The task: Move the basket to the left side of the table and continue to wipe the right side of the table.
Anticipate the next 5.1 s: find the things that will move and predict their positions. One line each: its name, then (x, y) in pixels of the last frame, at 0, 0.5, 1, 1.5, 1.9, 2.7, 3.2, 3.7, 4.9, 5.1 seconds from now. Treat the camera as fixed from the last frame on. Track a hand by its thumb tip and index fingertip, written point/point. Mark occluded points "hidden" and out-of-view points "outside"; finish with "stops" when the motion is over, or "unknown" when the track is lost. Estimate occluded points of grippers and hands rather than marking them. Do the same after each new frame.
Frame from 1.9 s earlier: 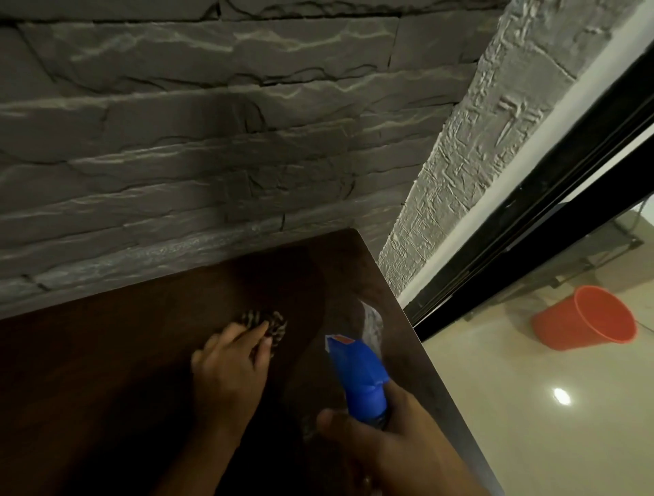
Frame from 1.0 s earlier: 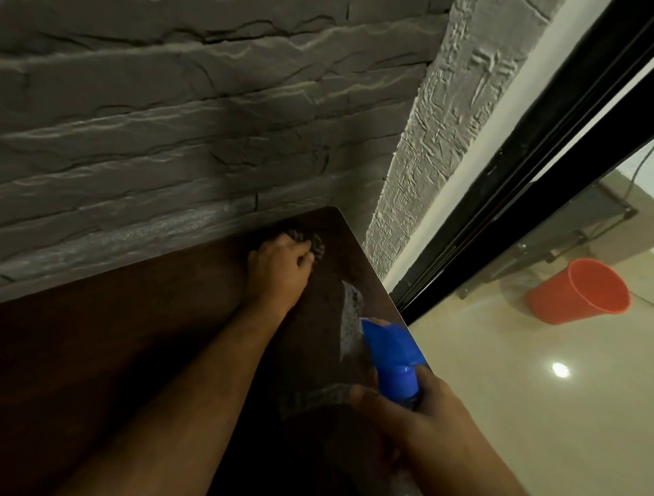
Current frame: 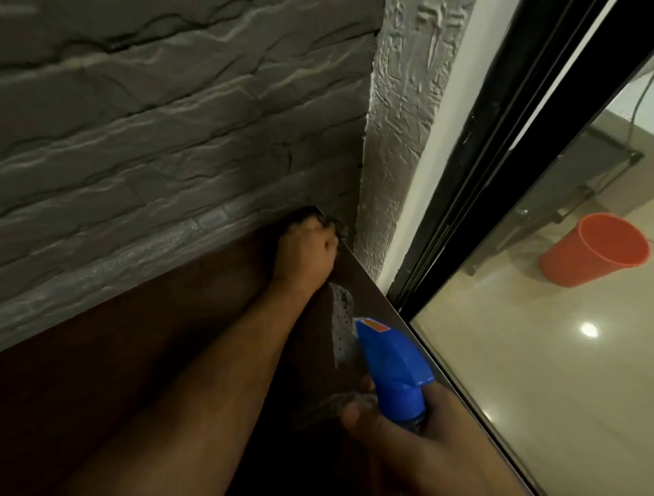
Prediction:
dark checkered rag: (319, 220) (351, 240) (363, 266) (337, 260) (274, 303) (291, 285) (221, 377) (244, 449) (381, 395) (318, 454)
clear spray bottle with blue trigger: (403, 419) (414, 444) outside outside outside outside outside outside outside outside
left hand: (332, 245)/(330, 236) (352, 252)/(350, 240) (356, 286)/(356, 273) (337, 272)/(335, 262) (271, 312)/(272, 295) (293, 296)/(291, 279) (218, 391)/(214, 367) (243, 467)/(236, 435) (375, 417)/(372, 383) (315, 483)/(321, 445)
right hand: (337, 410)/(362, 383) (349, 436)/(371, 400) (357, 481)/(383, 442) outside/(396, 464) outside/(396, 492) outside outside outside outside outside

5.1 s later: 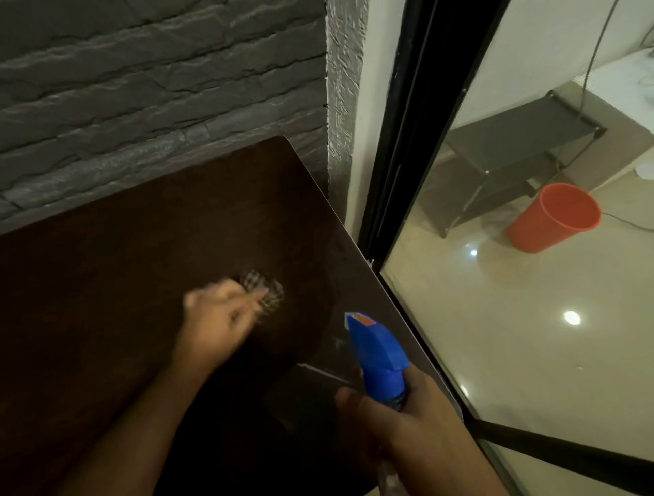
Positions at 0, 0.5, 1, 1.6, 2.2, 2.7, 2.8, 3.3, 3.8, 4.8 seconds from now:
dark checkered rag: (262, 291) (277, 263) (299, 256) (331, 257) (354, 220) (254, 239) (290, 271) (291, 265) (284, 323) (237, 324)
clear spray bottle with blue trigger: (387, 404) (389, 386) (401, 371) (407, 407) (393, 372) outside outside outside outside outside
left hand: (256, 306)/(266, 290) (275, 261)/(280, 248) (293, 265)/(302, 253) (325, 265)/(332, 252) (351, 224)/(356, 211) (260, 255)/(261, 240) (283, 280)/(288, 263) (286, 273)/(289, 253) (279, 336)/(283, 312) (228, 334)/(228, 312)
right hand: (332, 388)/(354, 363) (337, 372)/(358, 348) (347, 358)/(366, 337) (357, 386)/(380, 362) (342, 357)/(364, 337) (401, 452)/(425, 431) (415, 470)/(437, 449) outside outside outside

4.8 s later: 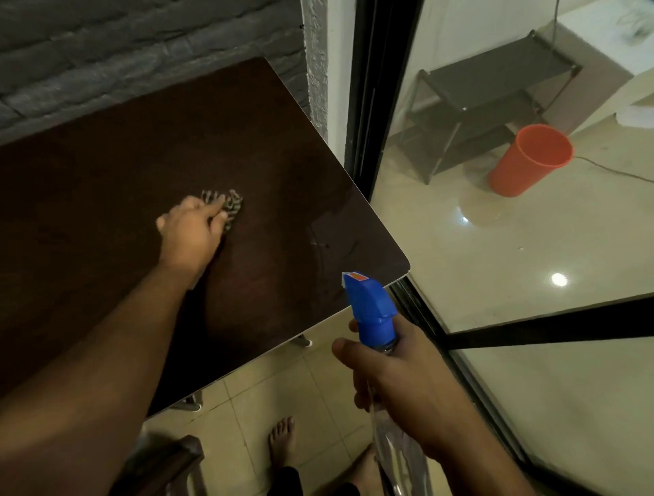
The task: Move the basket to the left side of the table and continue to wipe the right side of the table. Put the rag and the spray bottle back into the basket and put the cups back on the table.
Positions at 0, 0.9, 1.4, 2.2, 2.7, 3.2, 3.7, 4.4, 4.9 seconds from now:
dark checkered rag: (223, 206) (323, 278) (330, 239) (354, 180) (327, 213) (329, 278) (120, 364) outside outside
clear spray bottle with blue trigger: (384, 373) (431, 376) (467, 355) (498, 363) (446, 363) (272, 379) outside hidden outside
left hand: (215, 212)/(215, 197) (305, 270)/(317, 255) (320, 251)/(329, 237) (355, 188)/(353, 173) (316, 219)/(322, 202) (319, 273)/(326, 250) (117, 399)/(120, 352) outside outside
right hand: (329, 344)/(347, 324) (363, 360)/(380, 335) (392, 342)/(404, 316) (416, 321)/(428, 305) (378, 337)/(393, 314) (262, 318)/(282, 304) outside outside outside

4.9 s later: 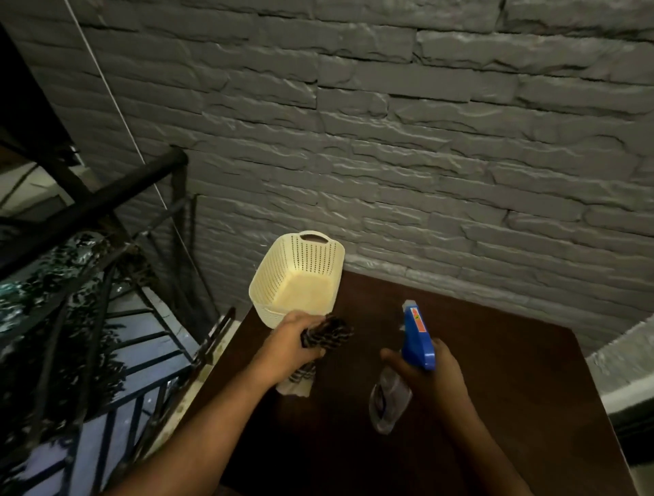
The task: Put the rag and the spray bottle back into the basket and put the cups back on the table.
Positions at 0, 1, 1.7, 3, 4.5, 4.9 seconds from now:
dark checkered rag: (317, 346) (311, 314) (298, 309) stops
clear spray bottle with blue trigger: (404, 373) (328, 214) (313, 251) stops
left hand: (320, 346)/(323, 312) (307, 311)/(311, 310) (250, 286)/(252, 283) (240, 367)/(227, 346) outside outside
right hand: (381, 350)/(402, 344) (319, 198)/(323, 192) (302, 231)/(311, 235) (286, 351)/(291, 333) outside outside

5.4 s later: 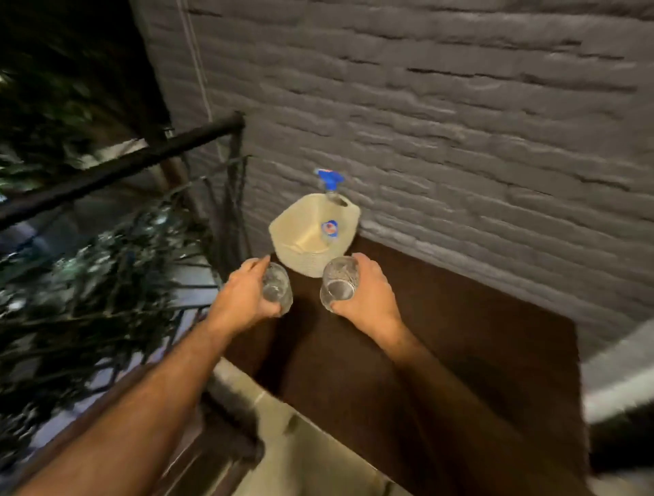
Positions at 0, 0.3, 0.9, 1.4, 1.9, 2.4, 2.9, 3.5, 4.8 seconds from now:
clear drinking glass: (274, 288) (402, 299) (444, 262) stops
clear drinking glass: (340, 283) (469, 322) (493, 285) (486, 284) stops
wooden holder with white napkins: (123, 457) (123, 457) (123, 457) (123, 457) (123, 457) (123, 457) (123, 457) (123, 457) (211, 358)
left hand: (294, 310)/(279, 258) (408, 318)/(401, 267) (451, 272)/(446, 244) (452, 269)/(444, 245) (453, 271)/(442, 240) (430, 281)/(418, 246) (304, 333)/(286, 304) (68, 478)/(47, 462) (203, 377)/(207, 341)
right hand: (342, 305)/(367, 257) (455, 334)/(492, 297) (482, 281)/(513, 270) (475, 280)/(506, 269) (473, 278)/(502, 267) (474, 285)/(497, 273) (346, 332)/(351, 315) (127, 438)/(133, 411) (237, 363)/(243, 337)

